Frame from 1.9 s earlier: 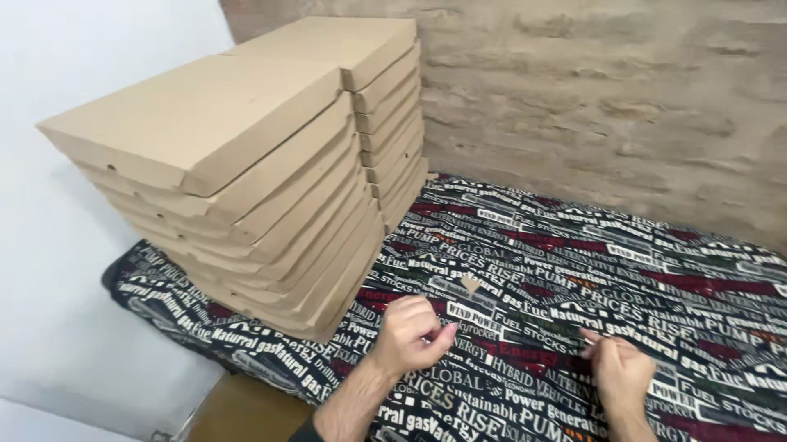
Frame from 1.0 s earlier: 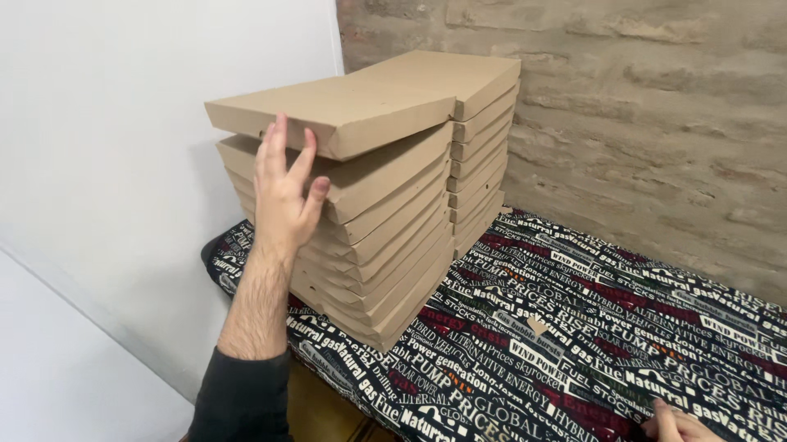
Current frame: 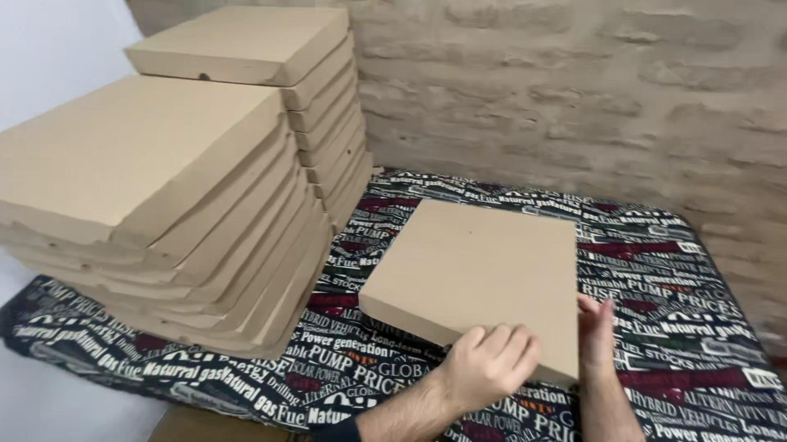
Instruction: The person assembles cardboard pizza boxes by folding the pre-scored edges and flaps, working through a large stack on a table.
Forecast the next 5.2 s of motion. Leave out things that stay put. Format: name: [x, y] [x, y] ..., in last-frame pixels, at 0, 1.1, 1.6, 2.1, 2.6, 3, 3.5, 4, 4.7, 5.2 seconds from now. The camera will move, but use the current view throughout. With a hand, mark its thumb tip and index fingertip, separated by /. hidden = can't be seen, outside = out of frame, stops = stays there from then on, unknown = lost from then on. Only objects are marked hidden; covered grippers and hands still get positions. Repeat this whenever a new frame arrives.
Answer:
brown cardboard pizza box lid: [482, 276] [454, 275] [457, 272] [661, 184] [664, 313] [669, 328] stops
brown cardboard pizza box base tray: hidden hidden hidden [459, 301] [443, 286] [458, 276] [471, 271] [464, 268] [431, 258] [480, 267]
left hand: [533, 344]/[534, 344] [388, 268]/[367, 255] [410, 264]/[377, 241] [449, 275]/[404, 219] [459, 392]/[481, 377] [398, 334]/[414, 333] [423, 360]/[427, 345] [416, 345]/[427, 330] [356, 295]/[347, 269] [421, 339]/[420, 329]
right hand: [614, 300]/[565, 292] [542, 295]/[538, 277] [544, 280]/[540, 260] [707, 302]/outside [612, 343]/[599, 315] [482, 347]/[488, 309] [433, 341]/[442, 344] [461, 325]/[463, 323] [471, 326]/[477, 317] [437, 336]/[430, 334]

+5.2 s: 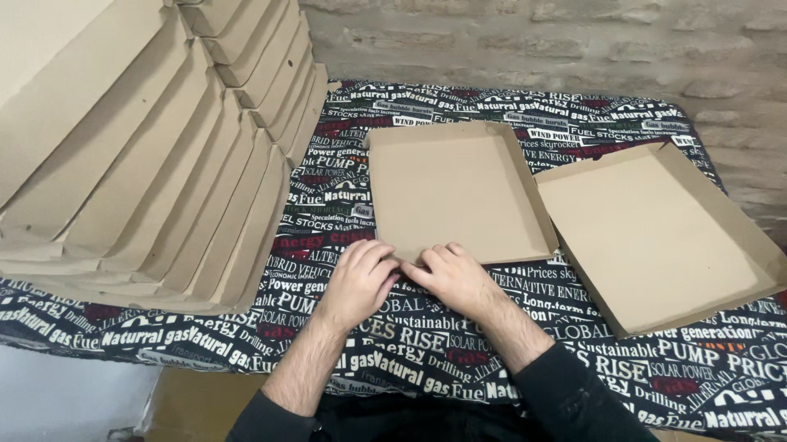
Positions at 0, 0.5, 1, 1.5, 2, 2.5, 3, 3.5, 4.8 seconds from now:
brown cardboard pizza box base tray: [455, 193] [454, 194] [443, 192] [403, 195] [405, 189] [393, 185] [401, 177] [429, 192] [415, 198]
left hand: [398, 274]/[397, 264] [398, 281]/[394, 266] [378, 267]/[383, 262] [315, 243]/[314, 239] [410, 296]/[399, 257] [357, 267]/[360, 264] [319, 239]/[322, 222] [376, 266]/[380, 228] [367, 260]/[374, 258]
right hand: [415, 270]/[407, 268] [416, 275]/[407, 267] [426, 269]/[428, 261] [488, 248]/[478, 241] [439, 259]/[432, 256] [514, 220]/[496, 202] [480, 233]/[476, 223] [419, 273]/[416, 266] [456, 236]/[445, 225]

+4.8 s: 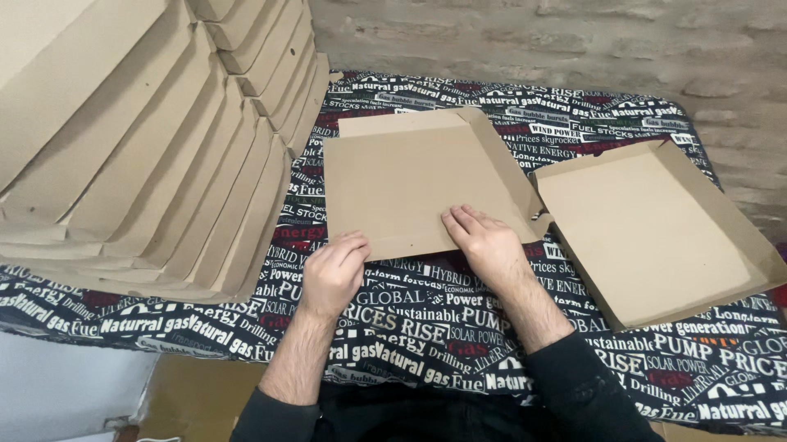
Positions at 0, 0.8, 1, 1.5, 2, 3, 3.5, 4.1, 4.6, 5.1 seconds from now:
brown cardboard pizza box lid: [653, 232] [653, 232] [653, 232] [663, 236] [577, 142] [517, 189] [493, 191] [478, 179] [562, 175] [507, 182]
brown cardboard pizza box base tray: [424, 187] [409, 129] [424, 128] [442, 125] stops
left hand: [368, 252]/[374, 251] [370, 250]/[368, 236] [371, 250]/[369, 237] [374, 252]/[372, 243] [375, 255]/[376, 250] [433, 257]/[426, 234] [397, 236]/[397, 228] [370, 223]/[362, 194] [383, 226]/[376, 200] [430, 247]/[431, 238]
right hand: [457, 230]/[446, 218] [417, 203]/[429, 179] [413, 203]/[433, 176] [542, 228]/[558, 223] [512, 201]/[504, 198] [458, 252]/[448, 238] [550, 210]/[548, 204] [562, 227]/[542, 222] [529, 227]/[527, 223] [459, 254]/[445, 244]

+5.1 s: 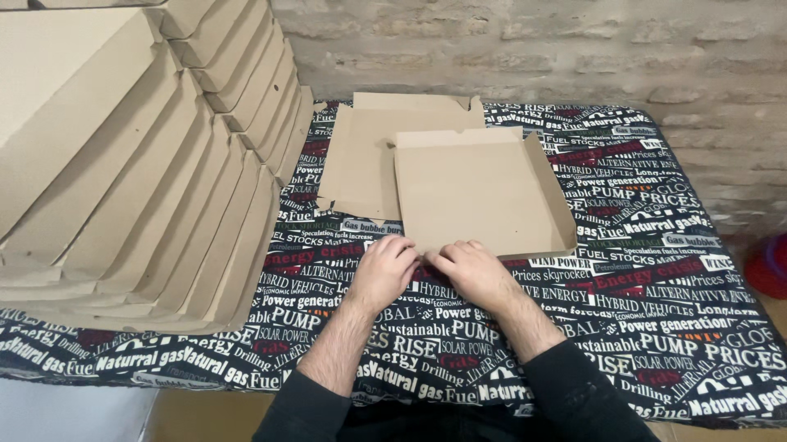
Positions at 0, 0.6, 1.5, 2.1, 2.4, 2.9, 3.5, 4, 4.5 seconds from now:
brown cardboard pizza box lid: [480, 194] [471, 193] [476, 180] [477, 192] [472, 192] [444, 199] [453, 195] [453, 177] [444, 154]
left hand: [418, 262]/[418, 253] [410, 263]/[422, 245] [385, 244]/[382, 224] [417, 267]/[419, 263] [417, 275]/[407, 267] [368, 248]/[368, 246] [371, 234]/[366, 234] [383, 248]/[369, 229] [405, 251]/[396, 229]
right hand: [446, 267]/[432, 258] [464, 249]/[455, 247] [474, 246]/[479, 243] [444, 262]/[432, 257] [441, 264]/[428, 258] [559, 224]/[557, 207] [525, 241]/[532, 226] [554, 223]/[560, 203] [501, 232]/[501, 220]

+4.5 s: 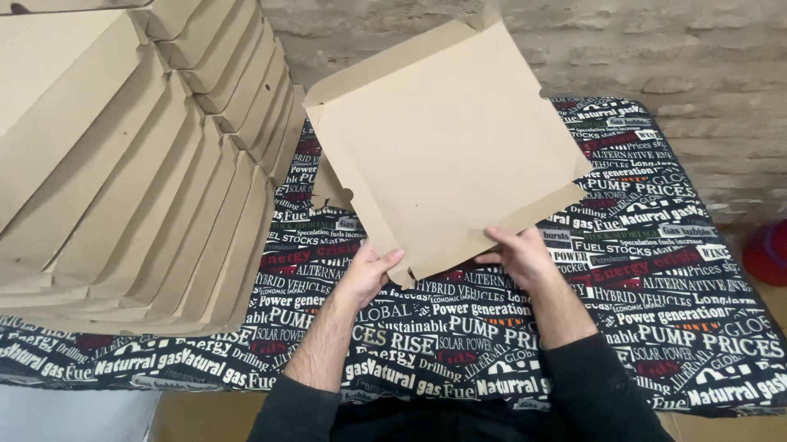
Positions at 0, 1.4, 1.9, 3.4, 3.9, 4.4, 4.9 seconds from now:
brown cardboard pizza box lid: [440, 150] [596, 164] [581, 157] [592, 162] stops
brown cardboard pizza box lid: [43, 68] [43, 68] [43, 68] [43, 68] outside outside [429, 219]
left hand: [404, 247]/[395, 226] [404, 255]/[409, 245] [406, 257]/[410, 246] [92, 267]/[63, 271] outside [37, 200]/[42, 185] [469, 306]/[471, 302]
right hand: [500, 227]/[500, 215] [611, 211]/[638, 217] [587, 207]/[591, 202] [511, 205]/[512, 204] unknown

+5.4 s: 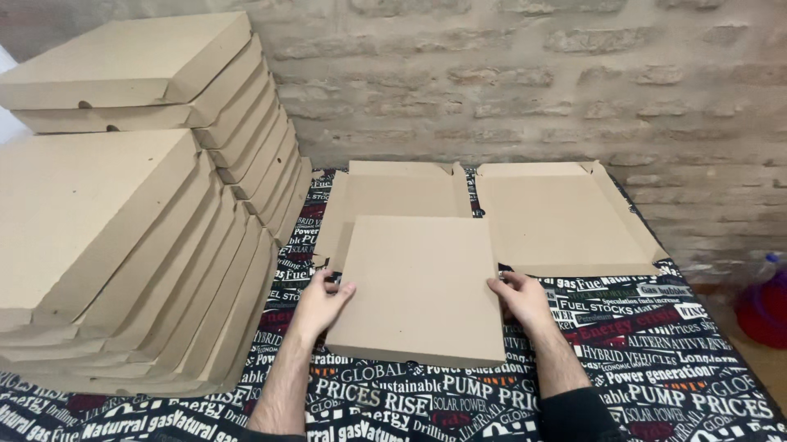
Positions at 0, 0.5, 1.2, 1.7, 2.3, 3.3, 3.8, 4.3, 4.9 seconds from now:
brown cardboard pizza box lid: [418, 285] [416, 272] [440, 244] [587, 166] [597, 245] stops
brown cardboard pizza box base tray: hidden hidden [398, 348] [398, 348] [412, 285] [391, 257] [384, 251] [424, 267] [443, 252]
left hand: [352, 284]/[326, 273] [340, 273]/[320, 261] [343, 275]/[322, 244] [413, 322]/[408, 295] [414, 368]/[432, 364] [412, 356]/[410, 349] [389, 332]/[390, 327] [339, 312]/[318, 287] [418, 342]/[413, 318]
right hand: [486, 283]/[495, 281] [497, 271]/[504, 266] [523, 269]/[517, 248] [565, 259]/[598, 256] [524, 271]/[521, 259] [417, 331]/[426, 326] [516, 264]/[512, 253] [482, 275]/[488, 270] [429, 313]/[417, 312]

